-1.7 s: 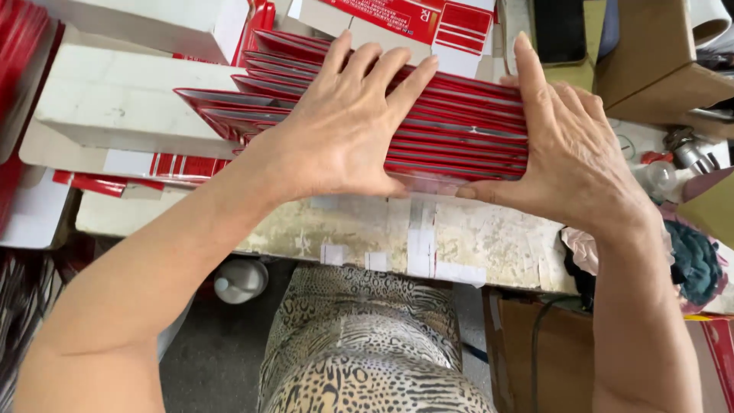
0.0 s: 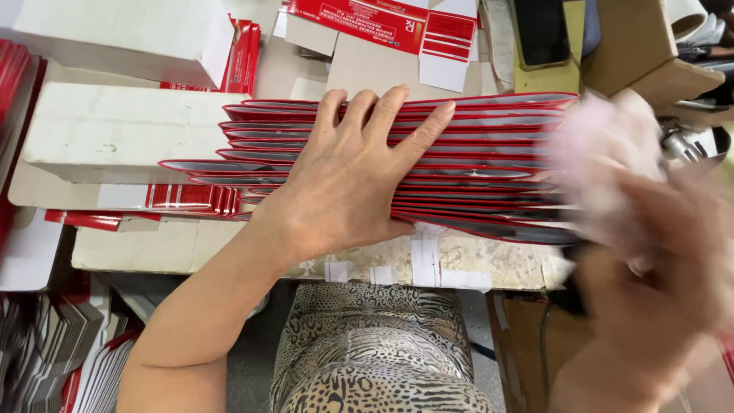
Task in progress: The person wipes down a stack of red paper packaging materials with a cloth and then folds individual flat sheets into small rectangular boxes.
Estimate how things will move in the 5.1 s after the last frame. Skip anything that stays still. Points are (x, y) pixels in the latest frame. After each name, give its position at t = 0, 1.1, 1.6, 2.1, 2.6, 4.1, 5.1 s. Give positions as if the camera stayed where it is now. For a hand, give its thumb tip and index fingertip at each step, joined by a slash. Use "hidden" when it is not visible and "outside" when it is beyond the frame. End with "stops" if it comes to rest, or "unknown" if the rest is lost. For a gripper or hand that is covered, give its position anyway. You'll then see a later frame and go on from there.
stack of flat red cartons: (396, 166) (395, 165) (400, 169) (398, 180) (388, 169) (377, 176) (445, 165)
pink, brown and black patchwork cloth: (602, 172) (606, 180) (588, 155) (588, 127) (596, 201) (567, 262) (567, 262)
left hand: (414, 231)/(446, 104) (420, 231)/(443, 102) (422, 244)/(453, 110) (411, 253)/(458, 124) (404, 240)/(451, 111) (239, 249)/(192, 88) (344, 209)/(289, 118)
right hand: (574, 244)/(601, 203) (626, 187)/(640, 122) (599, 192)/(595, 122) (614, 165)/(610, 95) (594, 255)/(593, 202) (485, 219)/(523, 84) (465, 208)/(475, 85)

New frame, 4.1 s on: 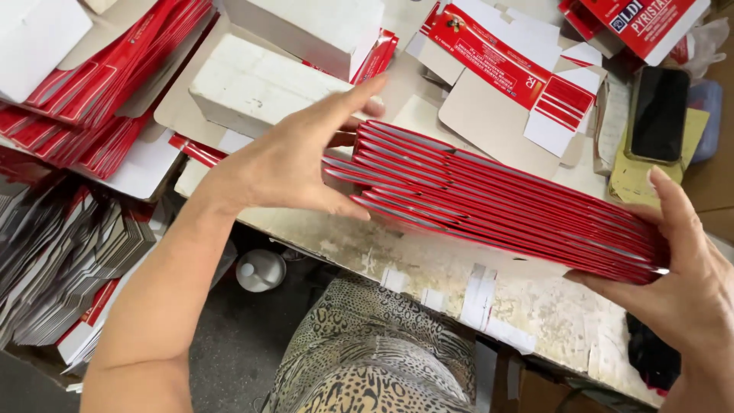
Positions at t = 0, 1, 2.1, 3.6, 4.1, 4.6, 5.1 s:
stack of flat red cartons: (499, 206) (572, 219) (677, 231) (547, 234) (550, 245) (552, 253) (549, 244)
pink, brown and black patchwork cloth: (651, 350) (651, 350) outside (433, 146) (431, 197) (410, 190) (427, 206)
left hand: (361, 226)/(383, 79) (464, 225)/(445, 130) outside/(611, 402) (392, 188)/(409, 170) (464, 177)/(459, 160) (438, 162)/(460, 148) (472, 193)/(473, 177)
right hand: (575, 280)/(656, 173) (568, 264)/(630, 160) (657, 280)/outside (527, 271)/(590, 165) (525, 278)/(588, 168) (528, 285)/(574, 174) (528, 272)/(593, 163)

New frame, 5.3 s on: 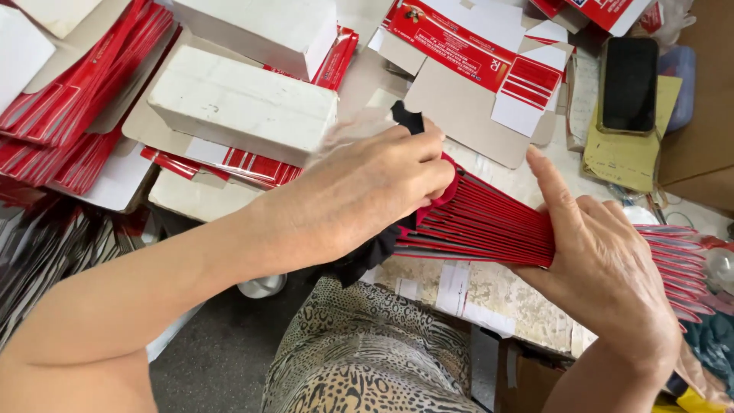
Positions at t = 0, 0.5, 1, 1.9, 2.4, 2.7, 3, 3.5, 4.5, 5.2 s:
stack of flat red cartons: (522, 232) (526, 224) (518, 228) (606, 316) (531, 241) (536, 247) (539, 251) (533, 250) (522, 244) (471, 221)
pink, brown and black patchwork cloth: (384, 195) (383, 224) (367, 170) (446, 141) (453, 165) (453, 165) (453, 165) (453, 165) (453, 165) hidden
single red and white carton: hidden hidden hidden hidden hidden hidden hidden hidden (420, 186) (462, 148)
left hand: (431, 204)/(427, 192) (440, 201)/(432, 186) (397, 188)/(408, 160) (395, 100)/(409, 98) (365, 267)/(345, 222) (393, 280)/(355, 232) (396, 294)/(355, 230) (407, 301)/(366, 209) (406, 294)/(374, 185) (364, 245)/(340, 129)
right hand: (506, 267)/(548, 151) (505, 255)/(553, 141) (503, 262)/(537, 147) (606, 345)/(708, 243) (502, 279)/(565, 164) (514, 279)/(580, 169) (515, 283)/(586, 171) (518, 277)/(601, 164) (511, 263)/(575, 150) (557, 324)/(644, 197)

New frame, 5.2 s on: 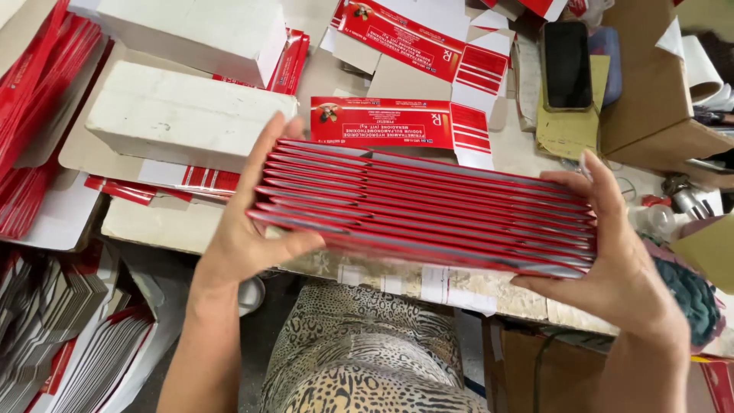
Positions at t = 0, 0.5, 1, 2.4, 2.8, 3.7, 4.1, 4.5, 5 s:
stack of flat red cartons: (424, 206) (431, 226) (413, 228) (308, 215) (307, 215) (310, 208) (311, 205) (304, 201) (302, 203)
pink, brown and black patchwork cloth: hidden hidden hidden (416, 165) (520, 171) (484, 178) (488, 216) (454, 203) (453, 187)
left hand: (324, 242)/(286, 131) (347, 242)/(309, 196) (415, 364)/(391, 219) (326, 235)/(392, 171) (327, 246)/(394, 184) (330, 233)/(380, 178) (335, 251)/(378, 192) (334, 234)/(382, 205) (331, 229)/(375, 211)
right hand: (519, 294)/(578, 164) (511, 264)/(577, 165) (499, 276)/(586, 180) (442, 162)/(442, 111) (513, 171)/(554, 110) (504, 216)/(488, 131) (475, 209)/(474, 137) (437, 272)/(421, 173) (460, 253)/(424, 171)

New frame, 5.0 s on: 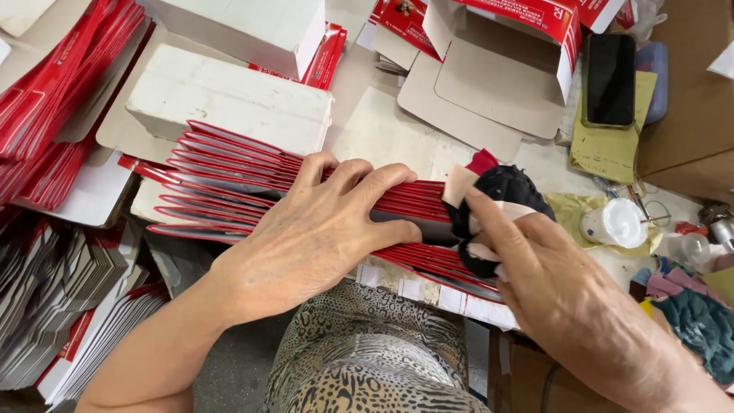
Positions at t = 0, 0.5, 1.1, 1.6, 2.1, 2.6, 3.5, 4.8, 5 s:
stack of flat red cartons: (338, 216) (346, 216) (345, 220) (348, 221) (352, 214) (380, 239) (398, 247) (605, 350) (611, 352)
pink, brown and black patchwork cloth: (495, 212) (587, 218) (579, 204) (556, 231) (518, 161) (518, 161) (518, 161) (518, 161) (518, 172)
left hand: (365, 245)/(413, 231) (367, 247)/(417, 232) (361, 254)/(414, 236) (366, 254)/(416, 235) (382, 273)/(421, 165) (280, 295)/(231, 134) (294, 274)/(224, 148) (550, 183)/(539, 156) (516, 212)/(510, 191)
right hand: (497, 282)/(470, 196) (623, 236)/(645, 149) (658, 194)/(694, 116) (593, 202)/(583, 143) (433, 287)/(473, 144) (477, 284)/(553, 155) (495, 270)/(549, 164) (658, 404)/outside outside

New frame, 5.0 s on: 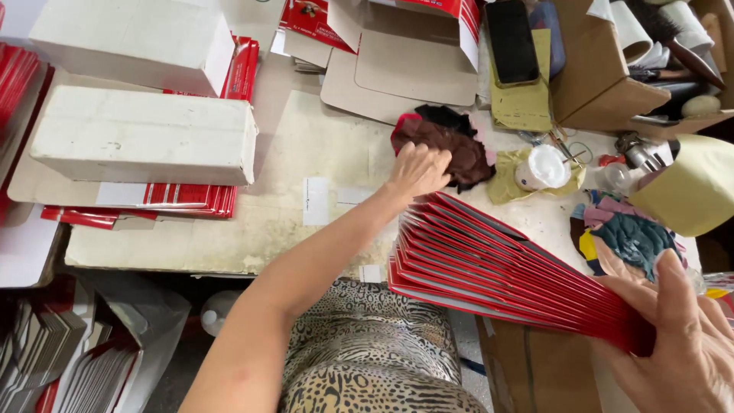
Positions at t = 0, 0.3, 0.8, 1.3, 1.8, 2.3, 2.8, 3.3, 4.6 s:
stack of flat red cartons: (539, 285) (511, 268) (452, 238) (449, 241) (450, 231) (449, 231) (441, 230) (434, 224) (443, 219)
pink, brown and black patchwork cloth: (444, 146) (354, 176) (371, 210) (377, 215) (358, 221) (380, 222) (372, 211) (295, 182) (333, 192)
left hand: (449, 182)/(439, 165) (353, 175)/(346, 171) (336, 231)/(332, 193) (356, 243)/(356, 200) (345, 210)/(326, 207) (354, 232)/(369, 196) (346, 210)/(359, 202) (259, 187)/(286, 184) (340, 195)/(345, 171)
right hand: (595, 327)/(683, 254) (562, 302)/(627, 215) (466, 260)/(496, 154) (463, 261)/(479, 155) (460, 257)/(476, 145) (453, 252)/(458, 147) (451, 245)/(458, 142) (451, 249)/(462, 141) (447, 251)/(465, 135)

